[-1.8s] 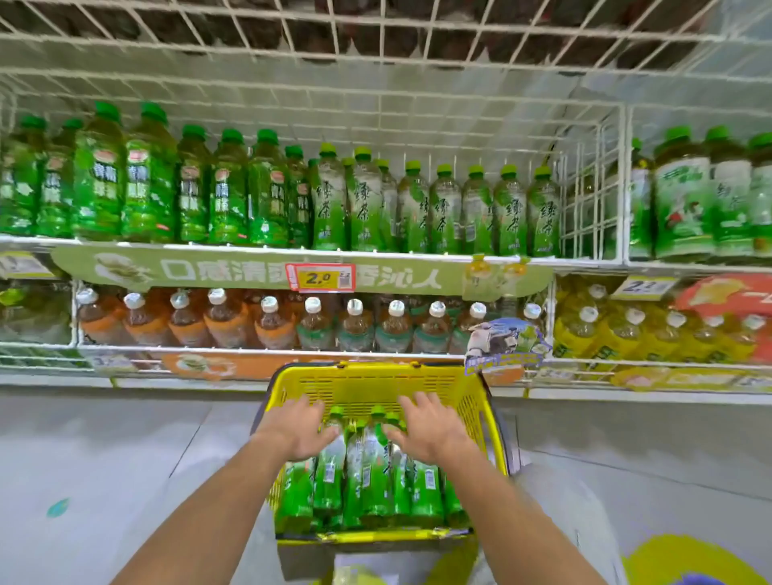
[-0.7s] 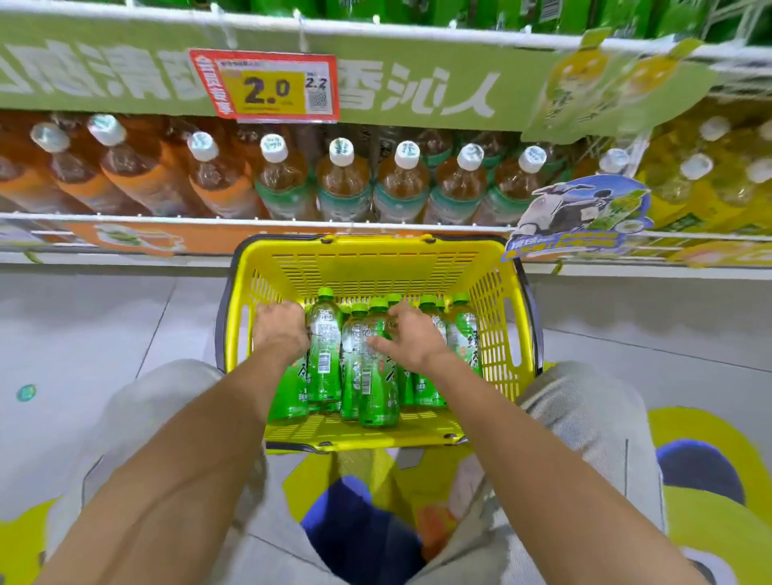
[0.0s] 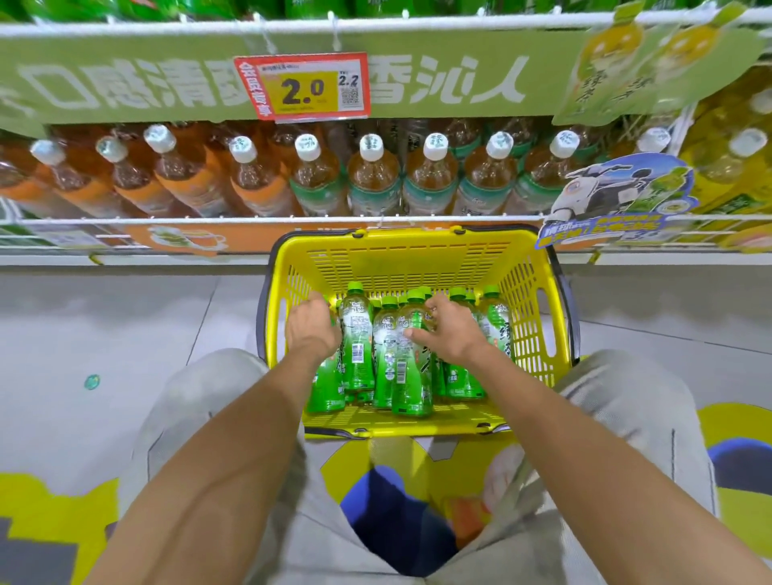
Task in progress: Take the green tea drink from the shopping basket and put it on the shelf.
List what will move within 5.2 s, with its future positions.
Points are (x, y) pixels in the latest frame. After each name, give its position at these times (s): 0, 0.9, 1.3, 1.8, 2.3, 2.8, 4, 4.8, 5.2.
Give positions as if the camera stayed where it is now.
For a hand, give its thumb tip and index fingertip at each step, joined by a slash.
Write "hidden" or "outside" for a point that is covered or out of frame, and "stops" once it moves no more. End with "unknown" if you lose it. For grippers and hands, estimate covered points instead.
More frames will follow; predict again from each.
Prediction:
green tea bottle: (327, 372) (350, 357) (383, 358) (374, 357) (365, 213) outside outside outside outside
green tea bottle: (414, 356) (409, 357) (422, 354) (414, 354) (442, 202) outside outside outside outside
left hand: (330, 326)/(318, 310) (376, 333)/(356, 306) (399, 330)/(375, 305) (386, 339)/(364, 304) (385, 183)/(343, 95) outside outside outside outside
right hand: (403, 331)/(427, 304) (396, 336)/(419, 309) (415, 331)/(439, 307) (405, 333)/(424, 306) (440, 166)/(473, 94) outside outside outside outside

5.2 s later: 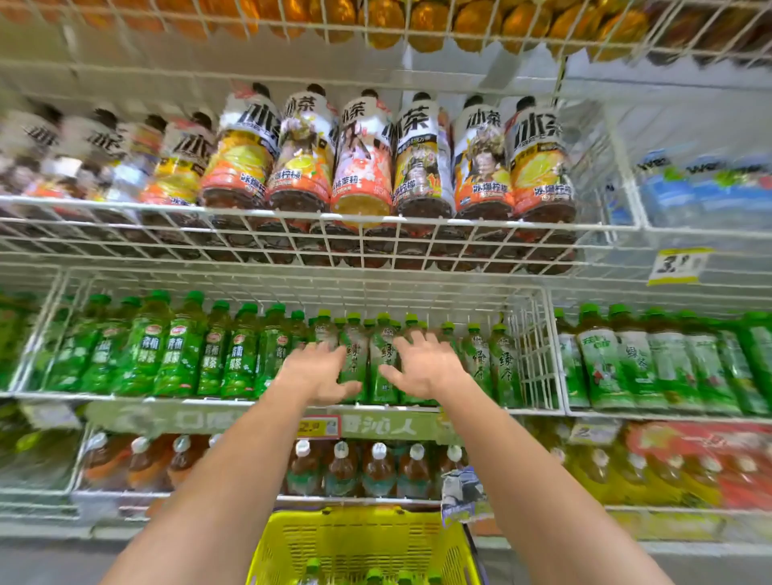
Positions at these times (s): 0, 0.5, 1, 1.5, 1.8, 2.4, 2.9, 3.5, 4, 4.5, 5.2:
green tea bottle: (311, 574) (311, 574) (311, 574) (311, 574) outside outside outside outside (373, 425) (455, 352) (454, 348)
green tea bottle: outside outside outside outside outside outside outside (363, 584) (417, 427) (490, 356) (484, 351)
left hand: (362, 383)/(341, 351) (322, 420)/(298, 388) (331, 553)/(308, 524) outside outside outside outside (350, 548)/(326, 533) (399, 390)/(376, 371) (467, 336)/(447, 317) (470, 344)/(451, 323)
right hand: (382, 365)/(400, 340) (346, 417)/(363, 382) (369, 548)/(384, 512) outside outside outside outside (361, 546)/(378, 516) (415, 393)/(436, 364) (481, 330)/(504, 308) (477, 334)/(491, 316)

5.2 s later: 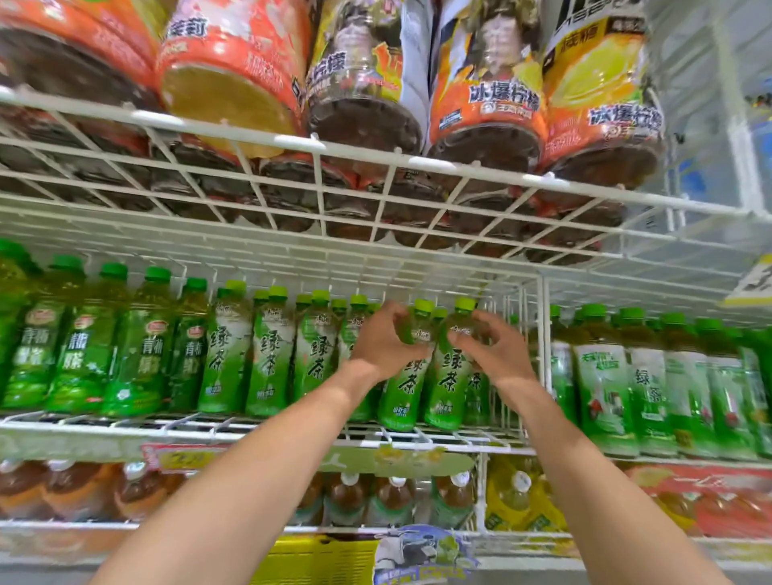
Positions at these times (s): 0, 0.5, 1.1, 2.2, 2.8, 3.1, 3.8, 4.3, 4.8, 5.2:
green tea bottle: (408, 368) (397, 368) (394, 366) (356, 419) stops
green tea bottle: (451, 367) (437, 367) (433, 369) (411, 354) stops
left hand: (433, 351)/(411, 316) (416, 352)/(401, 283) (408, 346)/(403, 296) (284, 386)/(257, 345) (191, 512)/(168, 463) outside/(185, 541) outside outside outside outside
right hand: (445, 337)/(465, 310) (430, 338)/(442, 322) (428, 343)/(432, 313) (313, 375)/(358, 325) (223, 547)/(273, 472) outside/(289, 542) outside outside outside outside

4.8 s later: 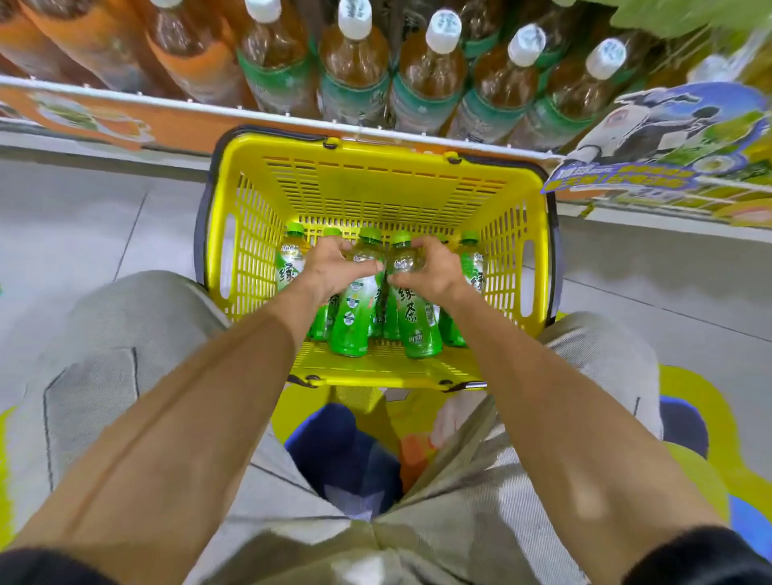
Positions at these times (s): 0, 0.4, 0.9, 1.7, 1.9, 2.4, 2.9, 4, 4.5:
green tea bottle: (358, 296) (350, 284) (260, 51) hidden hidden hidden outside outside outside
green tea bottle: (414, 299) (400, 284) (381, 67) hidden hidden hidden outside outside outside
left hand: (386, 263)/(354, 247) (374, 241)/(335, 220) outside unknown
right hand: (390, 280)/(415, 245) (378, 259)/(410, 216) outside unknown

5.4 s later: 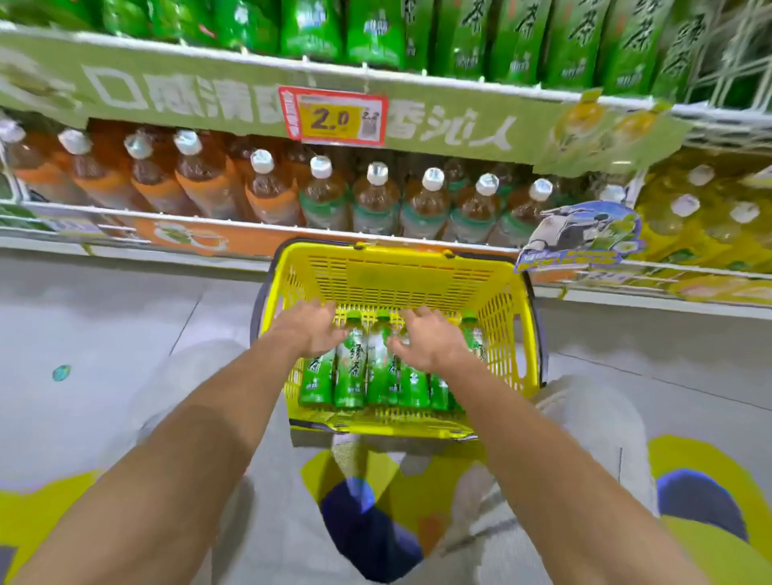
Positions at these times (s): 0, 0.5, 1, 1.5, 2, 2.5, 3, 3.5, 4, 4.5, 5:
green tea bottle: (351, 364) (351, 364) (351, 364) (353, 360) (354, 358) (379, 213) outside outside outside outside (439, 3)
green tea bottle: (382, 364) (382, 364) (382, 363) (384, 364) (391, 362) (445, 225) outside outside outside outside outside
left hand: (347, 329)/(328, 310) (367, 323)/(355, 320) (366, 326)/(353, 316) (368, 332)/(353, 319) (378, 343)/(354, 306) (405, 177)/(381, 124) outside outside outside outside outside
right hand: (387, 338)/(406, 312) (370, 328)/(388, 326) (371, 327)/(385, 322) (379, 339)/(394, 313) (385, 356)/(404, 317) (441, 207)/(466, 154) outside outside outside outside outside

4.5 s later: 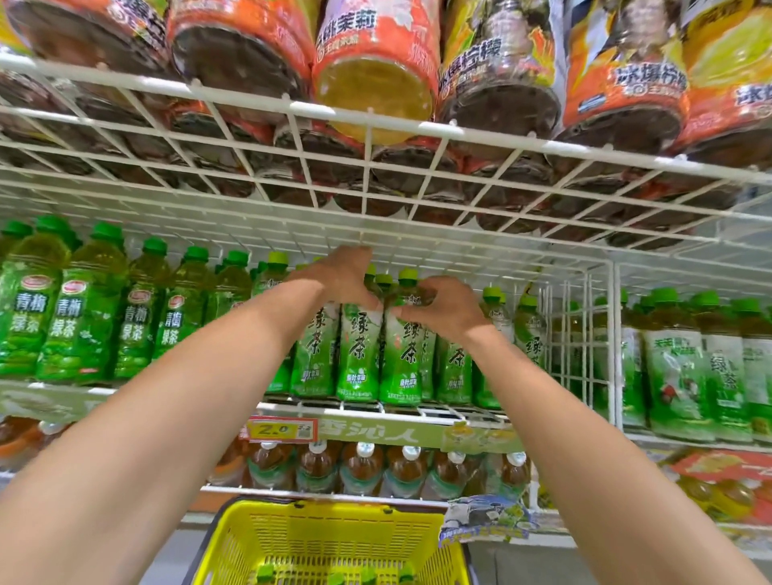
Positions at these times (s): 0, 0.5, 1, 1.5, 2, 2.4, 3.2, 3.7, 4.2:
green tea bottle: (265, 577) (265, 577) (265, 577) (265, 577) (265, 577) (265, 577) outside outside outside
green tea bottle: (335, 579) (335, 579) (335, 579) (335, 579) (335, 579) (335, 579) outside outside outside
left hand: (378, 310)/(370, 270) (382, 311)/(369, 269) (378, 312)/(362, 298) (319, 404)/(290, 359) (296, 531)/(268, 490) outside/(266, 563) outside outside (305, 575)/(287, 541)
right hand: (391, 314)/(412, 295) (390, 311)/(419, 311) (388, 313)/(404, 290) (336, 406)/(364, 353) (316, 534)/(345, 477) outside/(355, 558) outside outside outside/(342, 537)

